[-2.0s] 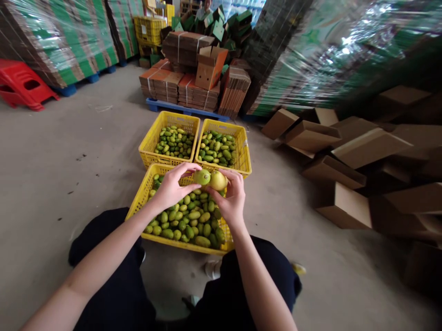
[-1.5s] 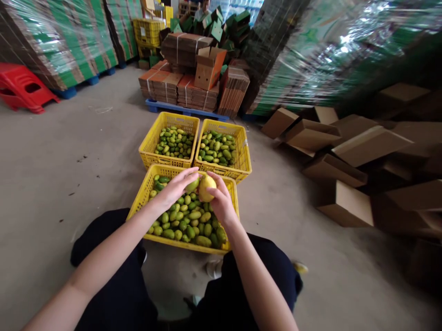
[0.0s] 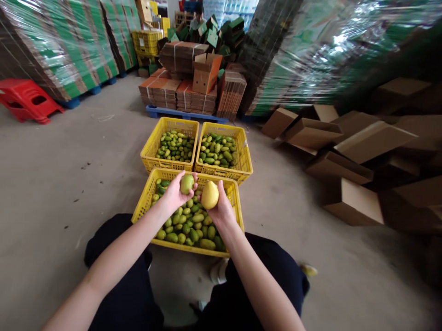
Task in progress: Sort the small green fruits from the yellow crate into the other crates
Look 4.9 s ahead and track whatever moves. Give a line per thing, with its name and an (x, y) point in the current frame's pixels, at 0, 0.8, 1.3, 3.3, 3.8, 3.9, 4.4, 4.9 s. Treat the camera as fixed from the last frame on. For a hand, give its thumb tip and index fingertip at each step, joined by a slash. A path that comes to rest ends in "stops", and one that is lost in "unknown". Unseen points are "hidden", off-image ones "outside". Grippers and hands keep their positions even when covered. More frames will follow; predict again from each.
small green fruit: (186, 184) (193, 185) (198, 176) hidden hidden hidden hidden hidden
large yellow fruit: (209, 195) (211, 189) (220, 181) (205, 212) (221, 168) (205, 135) stops
left hand: (189, 170)/(194, 173) (189, 179)/(198, 183) (205, 182)/(197, 170) (181, 219)/(179, 213) (169, 208)/(169, 203) (168, 206)/(169, 200) (172, 204)/(172, 198) (162, 202)/(165, 196)
right hand: (217, 178)/(209, 184) (215, 185)/(208, 187) (211, 187)/(220, 177) (199, 205)/(198, 205) (224, 168)/(225, 168) (232, 162)/(233, 160) (194, 216)/(195, 214) (185, 209)/(183, 200)

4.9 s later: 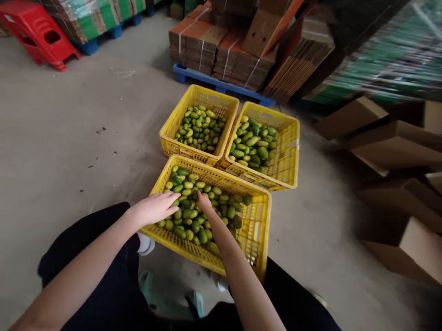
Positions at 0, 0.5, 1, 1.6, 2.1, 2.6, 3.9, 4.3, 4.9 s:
deep green fruit: hidden hidden (178, 187) (180, 175) (233, 191) (243, 222) (242, 216) (226, 200) (217, 203)
oval yellow-green fruit: hidden hidden hidden hidden (307, 226) (271, 236) (277, 242) (274, 228) (252, 225)
left hand: (177, 207)/(181, 196) (191, 213)/(201, 189) (178, 189)/(185, 177) (185, 184)/(187, 165) (238, 198)/(246, 173) (251, 244)/(246, 209) (252, 235)/(246, 198) (222, 187)/(238, 191) (217, 181)/(232, 191)
right hand: (198, 203)/(198, 192) (192, 199)/(192, 207) (199, 199)/(197, 191) (192, 199)/(194, 197) (301, 233)/(292, 203) (251, 242)/(272, 221) (252, 252)/(285, 232) (282, 236)/(280, 216) (259, 201)/(250, 211)

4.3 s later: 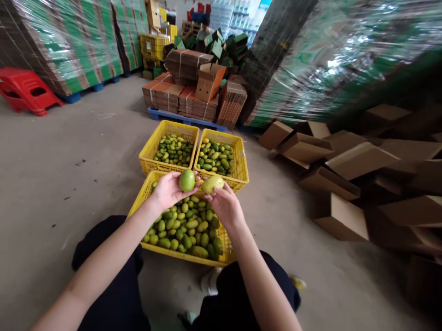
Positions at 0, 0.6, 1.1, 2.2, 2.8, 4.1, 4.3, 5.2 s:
deep green fruit: (187, 180) (185, 189) (184, 186) (184, 187) (188, 183) (197, 179) (201, 188) (224, 190)
oval yellow-green fruit: (212, 185) (210, 198) (212, 192) (210, 195) (211, 190) hidden hidden (202, 184)
left hand: (184, 172)/(193, 173) (183, 174)/(193, 177) (187, 178)/(194, 178) (189, 176)/(192, 180) (186, 178)/(194, 180) (202, 188)/(198, 171) (204, 187)/(206, 175) (206, 194)/(199, 176)
right hand: (214, 185)/(216, 179) (211, 182)/(205, 188) (212, 183)/(212, 185) (212, 179)/(207, 185) (212, 183)/(208, 184) unknown

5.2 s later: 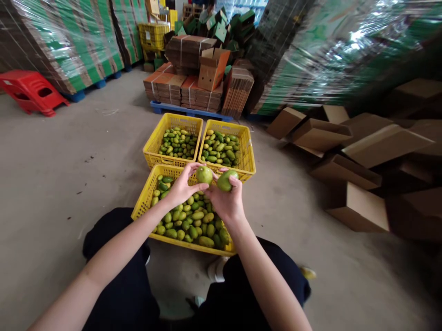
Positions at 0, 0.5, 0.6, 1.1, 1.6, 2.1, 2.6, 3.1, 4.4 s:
deep green fruit: (227, 180) (217, 180) (216, 180) (215, 184) (208, 183) (211, 180) (216, 181) (215, 178) (212, 176)
oval yellow-green fruit: (204, 175) (199, 172) (200, 173) (198, 179) (195, 179) (184, 174) (183, 171) (192, 175) (190, 171)
left hand: (209, 185)/(202, 167) (208, 182)/(197, 165) (208, 184)/(197, 165) (202, 174)/(202, 172) (196, 175)/(201, 172) (189, 158)/(193, 167) (181, 154)/(195, 155) (180, 159)/(194, 153) (186, 168)/(194, 161)
right hand: (226, 175)/(220, 172) (206, 182)/(216, 174) (205, 182)/(215, 174) (219, 170)/(213, 178) (211, 174)/(205, 173) (215, 166)/(210, 174) (218, 168)/(211, 167) (220, 166)/(221, 164) (216, 171)/(213, 169)

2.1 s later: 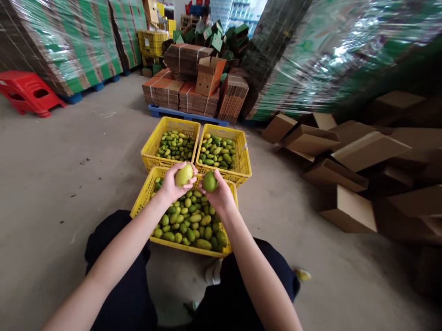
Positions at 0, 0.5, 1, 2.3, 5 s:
oval yellow-green fruit: (184, 175) (182, 172) (190, 177) (189, 173) (177, 224)
left hand: (188, 159)/(192, 168) (181, 156)/(194, 156) (179, 161)/(192, 155) (184, 169)/(192, 163) (184, 207)/(185, 209)
right hand: (213, 168)/(209, 175) (216, 170)/(210, 168) (219, 168)/(219, 166) (214, 173)/(211, 170) (199, 230)/(199, 221)

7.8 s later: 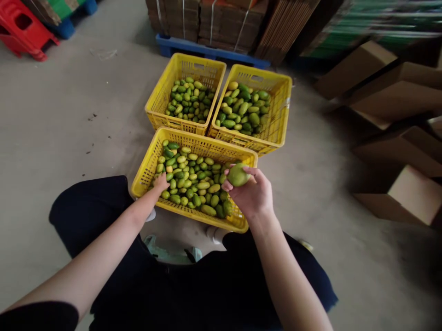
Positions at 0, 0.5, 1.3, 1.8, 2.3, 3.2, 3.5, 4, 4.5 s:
pale green fruit: (238, 175) (235, 168) (233, 156) (231, 152) (231, 148) (220, 162) (218, 165) (218, 166) (219, 152)
small green fruit: hidden hidden (208, 149) (204, 145) (204, 143) (189, 149) (190, 152) (187, 152) (193, 144)
left hand: (171, 182)/(169, 176) (179, 171)/(178, 165) (214, 166)/(211, 138) (211, 160)/(209, 130) (208, 156)/(205, 130) (194, 133)/(197, 142) (194, 136)/(199, 141) (192, 140)/(195, 141) (192, 137)/(202, 140)
right hand: (242, 166)/(233, 166) (238, 168)/(231, 164) (222, 170)/(248, 145) (220, 162)/(240, 142) (226, 156)/(244, 138) (226, 143)/(220, 152) (231, 141)/(216, 151) (225, 144)/(214, 150) (228, 144)/(214, 146)

